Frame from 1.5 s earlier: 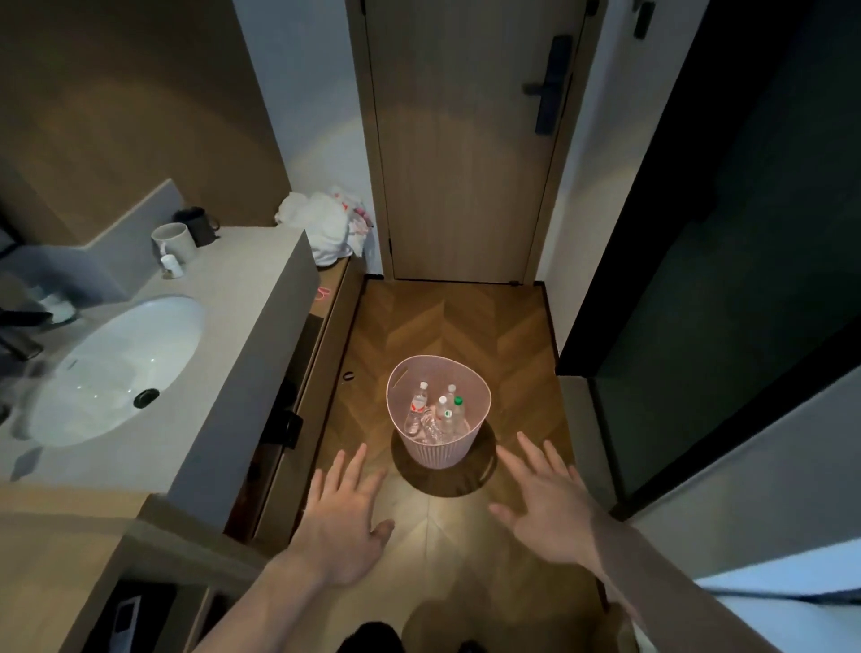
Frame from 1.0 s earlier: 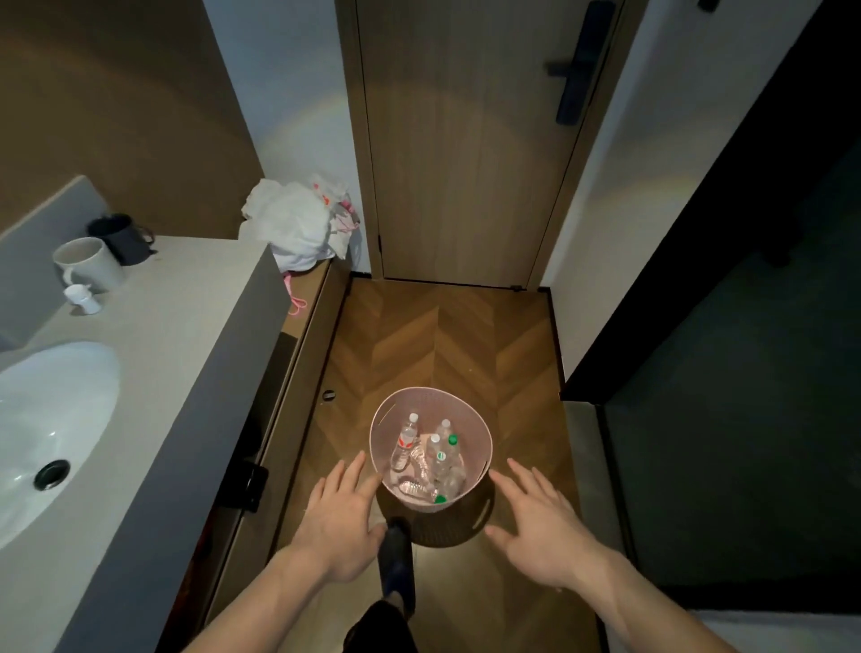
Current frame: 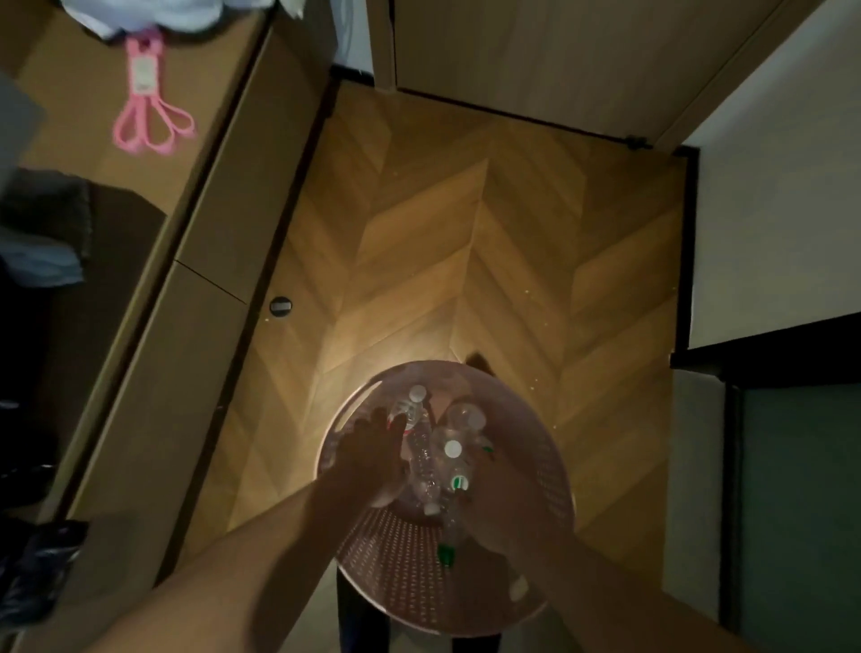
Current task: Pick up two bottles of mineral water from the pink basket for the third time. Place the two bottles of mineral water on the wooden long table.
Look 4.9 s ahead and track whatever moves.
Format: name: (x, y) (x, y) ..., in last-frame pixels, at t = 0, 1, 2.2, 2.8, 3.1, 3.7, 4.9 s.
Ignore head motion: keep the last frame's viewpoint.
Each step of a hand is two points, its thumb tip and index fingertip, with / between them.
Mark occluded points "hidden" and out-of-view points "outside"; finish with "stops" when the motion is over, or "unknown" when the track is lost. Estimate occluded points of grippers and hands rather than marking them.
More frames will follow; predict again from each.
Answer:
red-label water bottle with white cap: (409, 411) (392, 431) hidden hidden hidden hidden hidden
left hand: (407, 458)/(404, 404) (397, 487)/(392, 449) unknown
right hand: (450, 480)/(460, 436) (450, 456)/(455, 436) unknown

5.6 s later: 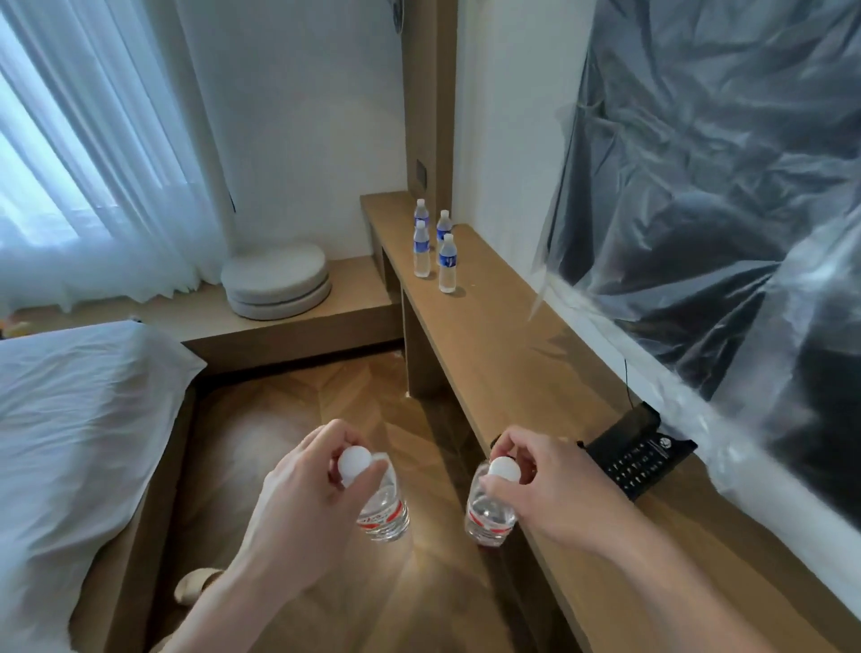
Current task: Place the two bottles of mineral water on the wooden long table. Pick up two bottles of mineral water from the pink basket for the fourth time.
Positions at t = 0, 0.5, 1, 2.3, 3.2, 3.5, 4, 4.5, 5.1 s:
red-label water bottle with white cap: (375, 498) (344, 355) (310, 259) (388, 203) (407, 211) (405, 203) (399, 192) (393, 178) hidden
red-label water bottle with white cap: (492, 504) (440, 378) (391, 288) (459, 240) (461, 247) (459, 243) (461, 242) (461, 242) hidden
left hand: (383, 462)/(363, 460) (353, 324)/(341, 325) (323, 244)/(316, 242) (396, 203)/(391, 200) (415, 210)/(420, 209) (412, 202)/(419, 198) (408, 177)/(418, 171) (426, 216)/(449, 210) (389, 317)/(423, 310)
right hand: (481, 476)/(499, 471) (422, 332)/(440, 336) (384, 255)/(394, 255) (457, 219)/(461, 219) (463, 225)/(469, 229) (460, 218)/(473, 226) (433, 198)/(448, 198) (423, 234)/(451, 235) (346, 337)/(371, 366)

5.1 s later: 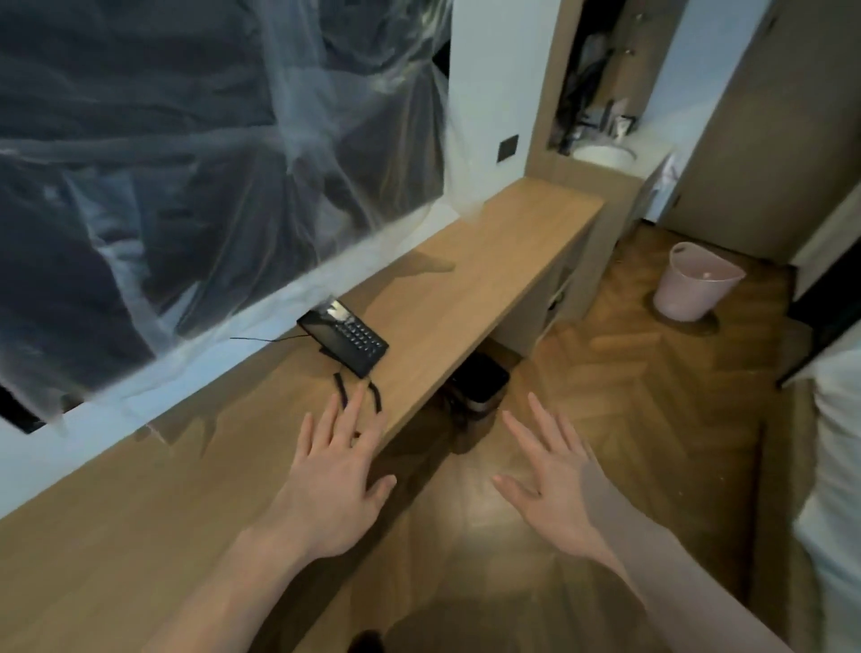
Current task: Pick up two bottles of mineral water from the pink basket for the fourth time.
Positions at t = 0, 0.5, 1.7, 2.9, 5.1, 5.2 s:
left hand: (398, 465)/(388, 396) (550, 338)/(549, 294) (736, 228)/(734, 203) (772, 187)/(771, 174) unknown
right hand: (491, 464)/(503, 405) (627, 352)/(645, 317) (800, 230)/(810, 214) (824, 190)/(832, 184) unknown

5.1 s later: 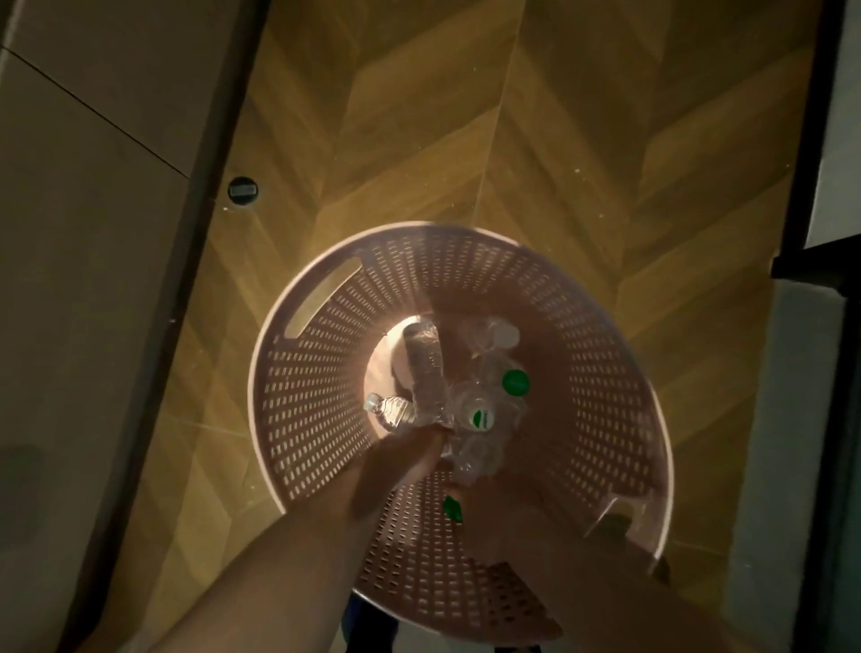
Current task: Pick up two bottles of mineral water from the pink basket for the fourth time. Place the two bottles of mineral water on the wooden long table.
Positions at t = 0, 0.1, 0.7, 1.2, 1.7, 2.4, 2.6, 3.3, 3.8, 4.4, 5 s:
clear ribbed water bottle: (426, 377) (426, 377) (433, 381) (422, 374) (330, 469) hidden hidden hidden hidden hidden hidden
green-capped bottle with pale label: (470, 471) (471, 471) (481, 473) (495, 497) (539, 574) hidden hidden hidden hidden hidden hidden

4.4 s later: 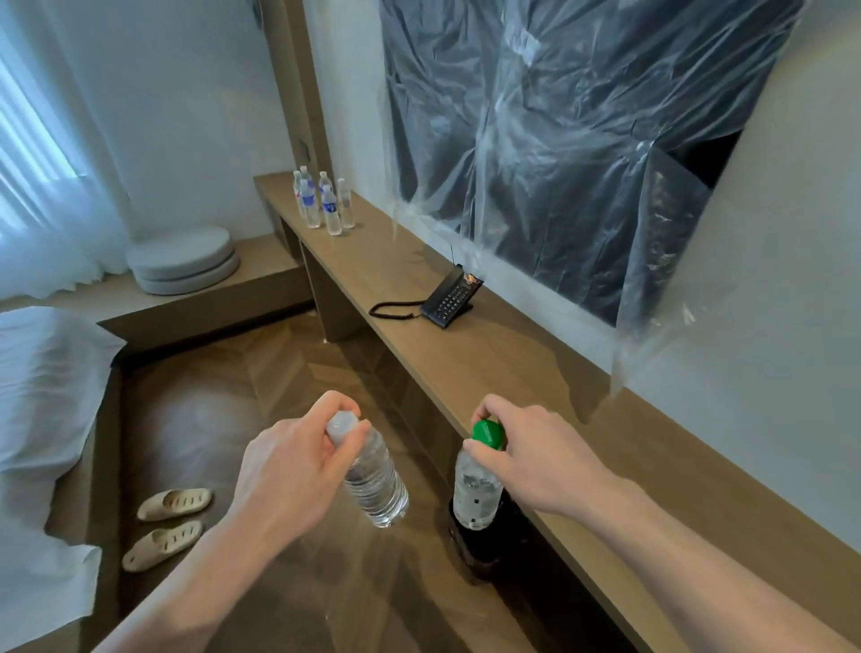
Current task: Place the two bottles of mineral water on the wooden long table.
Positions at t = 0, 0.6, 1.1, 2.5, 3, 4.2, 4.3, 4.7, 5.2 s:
clear ribbed water bottle: (369, 471) (279, 312) (260, 260) (266, 174) (319, 180) (355, 193) (352, 188) (349, 195) (349, 195)
green-capped bottle with pale label: (480, 477) (366, 338) (334, 292) (323, 212) (351, 212) stops
left hand: (361, 421)/(352, 424) (279, 281)/(278, 284) (261, 233)/(258, 234) (273, 163)/(273, 164) (327, 170)/(328, 171) (358, 185)/(366, 185) (355, 181)/(363, 180) (329, 152)/(341, 150) (297, 205)/(318, 197)
right hand: (464, 438)/(480, 435) (347, 293)/(357, 294) (312, 243)/(324, 247) (309, 178)/(315, 181) (341, 182)/(347, 184) (348, 188)/(357, 190) (346, 185)/(359, 185) (329, 175)/(348, 169) (277, 221)/(299, 221)

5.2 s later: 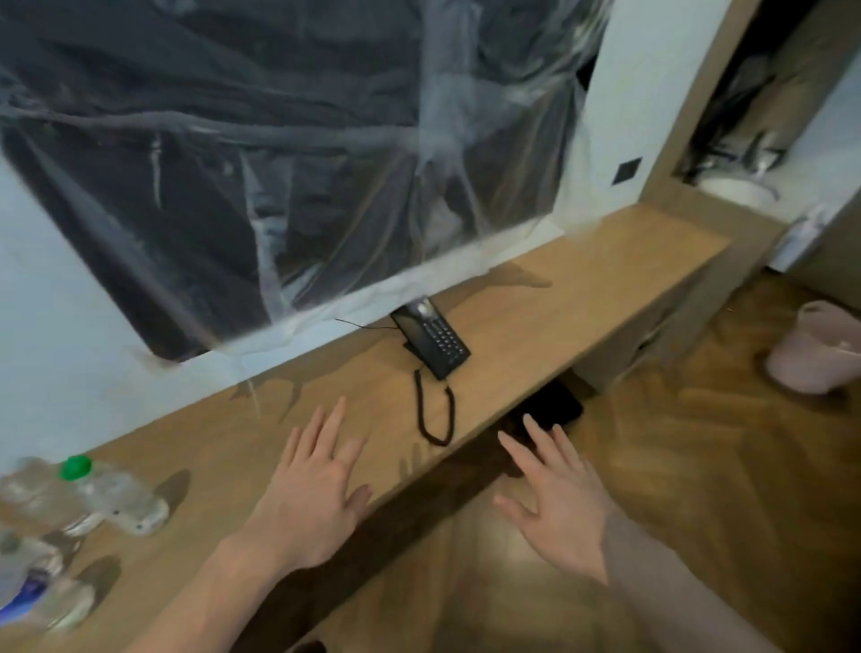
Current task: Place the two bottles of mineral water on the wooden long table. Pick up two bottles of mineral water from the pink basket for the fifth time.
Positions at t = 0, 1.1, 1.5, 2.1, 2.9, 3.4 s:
left hand: (378, 475)/(371, 413) (803, 366)/(801, 331) outside outside outside outside
right hand: (492, 483)/(501, 420) outside outside outside outside outside

